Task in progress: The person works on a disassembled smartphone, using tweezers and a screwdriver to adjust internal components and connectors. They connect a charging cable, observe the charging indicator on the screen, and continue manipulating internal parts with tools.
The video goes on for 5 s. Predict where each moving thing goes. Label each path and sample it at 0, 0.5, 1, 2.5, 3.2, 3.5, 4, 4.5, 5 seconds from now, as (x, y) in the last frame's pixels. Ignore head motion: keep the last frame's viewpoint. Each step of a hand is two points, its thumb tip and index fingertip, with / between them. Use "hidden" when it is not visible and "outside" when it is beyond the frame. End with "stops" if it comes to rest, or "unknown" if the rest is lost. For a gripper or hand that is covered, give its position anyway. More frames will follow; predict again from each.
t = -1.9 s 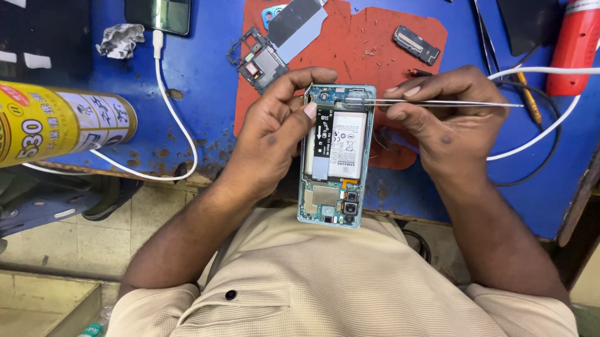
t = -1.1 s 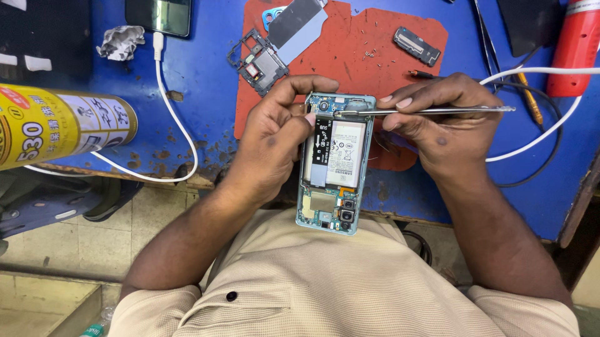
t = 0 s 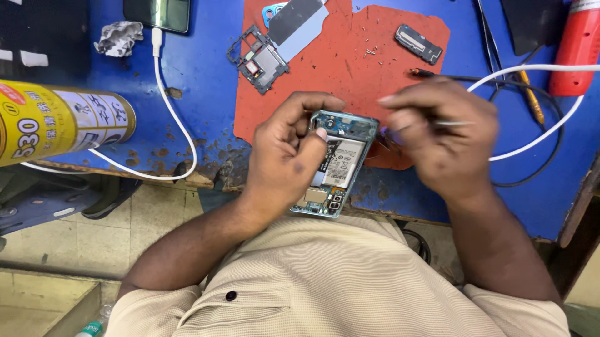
disassembled teal smartphone: (336, 165) (350, 170) (355, 172) (357, 206) (349, 211) (348, 210) (345, 209) stops
metal tweezers: (441, 124) (397, 113) (410, 114) (422, 195) (399, 188) (402, 199) (377, 220) (368, 214) (389, 204)
left hand: (323, 130)/(338, 104) (340, 142)/(354, 112) (341, 141)/(359, 114) (369, 180)/(390, 134) (359, 188)/(380, 146) (355, 186)/(382, 144) (349, 184)/(377, 147) (350, 179)/(376, 154) (353, 173)/(374, 145)
right hand: (392, 110)/(394, 101) (366, 132)/(367, 126) (386, 132)/(374, 120) (391, 163)/(398, 150) (373, 171)/(391, 165) (376, 169)/(382, 162) (370, 181)/(375, 170) (368, 182)/(373, 165) (377, 172)/(383, 166)

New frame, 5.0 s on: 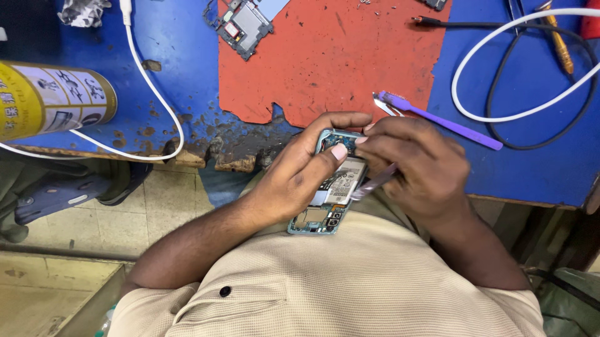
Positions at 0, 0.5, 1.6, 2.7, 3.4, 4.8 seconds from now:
disassembled teal smartphone: (332, 183) (338, 193) (337, 176) (338, 167) (340, 174) (341, 167)
metal tweezers: (377, 181) (373, 143) (440, 120) (422, 130) (427, 144) (428, 140)
left hand: (341, 151)/(362, 121) (353, 170)/(358, 95) (342, 158)/(359, 93) (350, 133)/(370, 96) (331, 152)/(344, 138) (334, 142)/(346, 132)
right hand: (366, 148)/(370, 142) (357, 149)/(357, 123) (394, 113)/(393, 99) (374, 128)/(374, 108) (377, 146)/(377, 130) (379, 140)/(381, 122)

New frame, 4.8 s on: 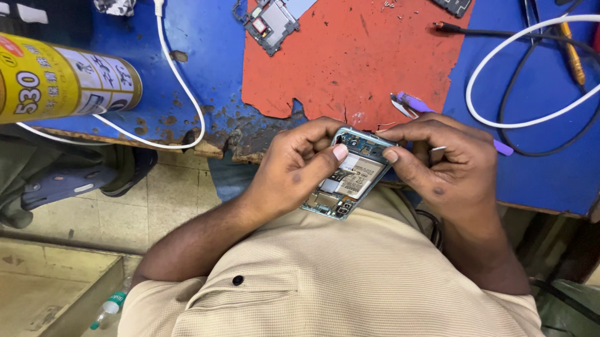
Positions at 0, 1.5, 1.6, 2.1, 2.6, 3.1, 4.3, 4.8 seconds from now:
disassembled teal smartphone: (348, 175) (349, 171) (350, 170) (351, 166) (352, 165) (355, 164) stops
metal tweezers: (435, 154) (428, 154) (427, 154) (433, 145) (435, 142) (437, 142) (434, 147) (432, 144)
left hand: (342, 150)/(355, 141) (340, 144)/(351, 141) (340, 141)/(349, 142) (344, 137)/(353, 136) (345, 139)/(356, 129) (354, 144)/(361, 129) (348, 148)/(357, 129) (351, 139)/(357, 128)
right hand: (387, 151)/(390, 133) (384, 148)/(385, 130) (384, 147)/(385, 130) (388, 140)/(388, 123) stops

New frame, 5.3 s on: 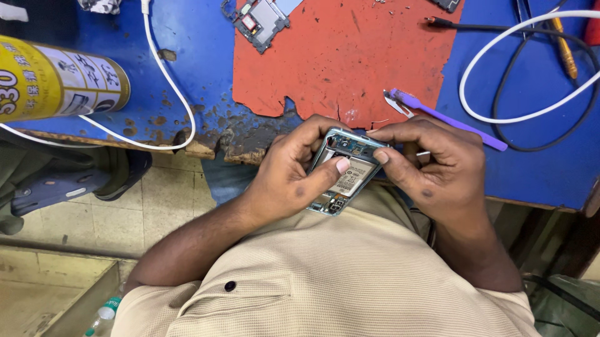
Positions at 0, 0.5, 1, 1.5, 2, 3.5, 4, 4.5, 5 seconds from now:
disassembled teal smartphone: (344, 172) (345, 172) (344, 172) (342, 171) (325, 168) (311, 143) (294, 104) (337, 78) (323, 73)
metal tweezers: (422, 158) (423, 157) (419, 159) (423, 149) (442, 42) (492, 92) (409, 132) (409, 124) (410, 115)
black charging cable: (507, 30) (507, 30) (507, 30) (507, 30) (576, 45) (433, 54) (464, 8) stops
left hand: (342, 164)/(347, 137) (344, 157)/(350, 136) (344, 151)/(347, 139) (346, 150)/(352, 145) (334, 137)/(334, 139) (324, 118)/(312, 121) (322, 71)/(312, 64) (341, 59)/(348, 14) (332, 112)/(348, 39)
right hand: (377, 152)/(379, 134) (377, 151)/(378, 132) (375, 150)/(377, 132) (377, 147)/(375, 129) (441, 37)/(444, 32) (460, 78)/(438, 62) (392, 117)/(398, 108) (399, 118)/(407, 108) (405, 120)/(420, 108)

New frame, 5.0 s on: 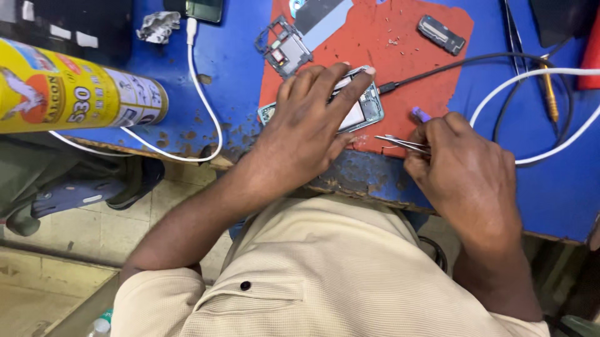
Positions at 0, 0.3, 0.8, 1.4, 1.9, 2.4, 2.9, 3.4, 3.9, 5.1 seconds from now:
disassembled teal smartphone: (337, 105) (336, 110) (320, 114) (320, 114) (320, 114) (320, 114) (320, 114) (320, 114) (320, 114) (401, 11)
metal tweezers: (417, 146) (419, 151) (411, 150) (458, 133) (422, 83) (381, 25) (482, 140) (580, 186) (430, 184) outside
yellow spray can: (75, 93) (75, 93) (75, 93) (55, 133) (91, 213) hidden hidden hidden hidden hidden
left hand: (344, 140)/(362, 76) (337, 143)/(345, 93) (203, 169)/(179, 160) (10, 170)/(18, 161) (97, 199)/(6, 212) (225, 137)/(208, 115) (298, 52)/(296, 29) (268, 97)/(264, 84) (217, 140)/(214, 134) unknown
right hand: (412, 151)/(427, 141) (410, 162)/(424, 147) (409, 157)/(422, 148) (417, 117)/(417, 108) unknown

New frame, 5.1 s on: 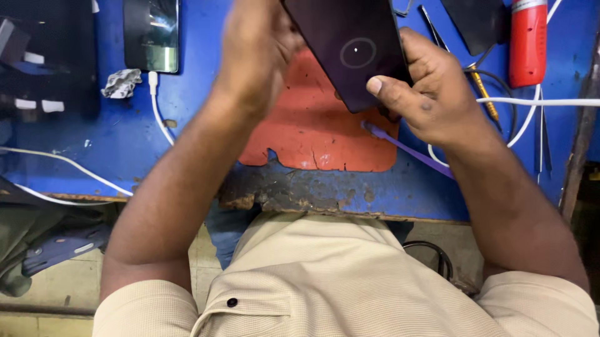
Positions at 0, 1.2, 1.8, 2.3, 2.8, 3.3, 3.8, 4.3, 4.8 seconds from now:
disassembled teal smartphone: (349, 37) (345, 53) (354, 60) (327, 23) (377, 58) (367, 55) (361, 34) (394, 24) (394, 25)
right hand: (372, 84)/(364, 57) (397, 101)/(372, 66) (420, 84)/(359, 46) (427, 80)/(348, 70) (450, 57)/(358, 57) (420, 79)/(360, 52) (424, 60)/(373, 53) (446, 51)/(396, 41) (447, 52)/(394, 37)

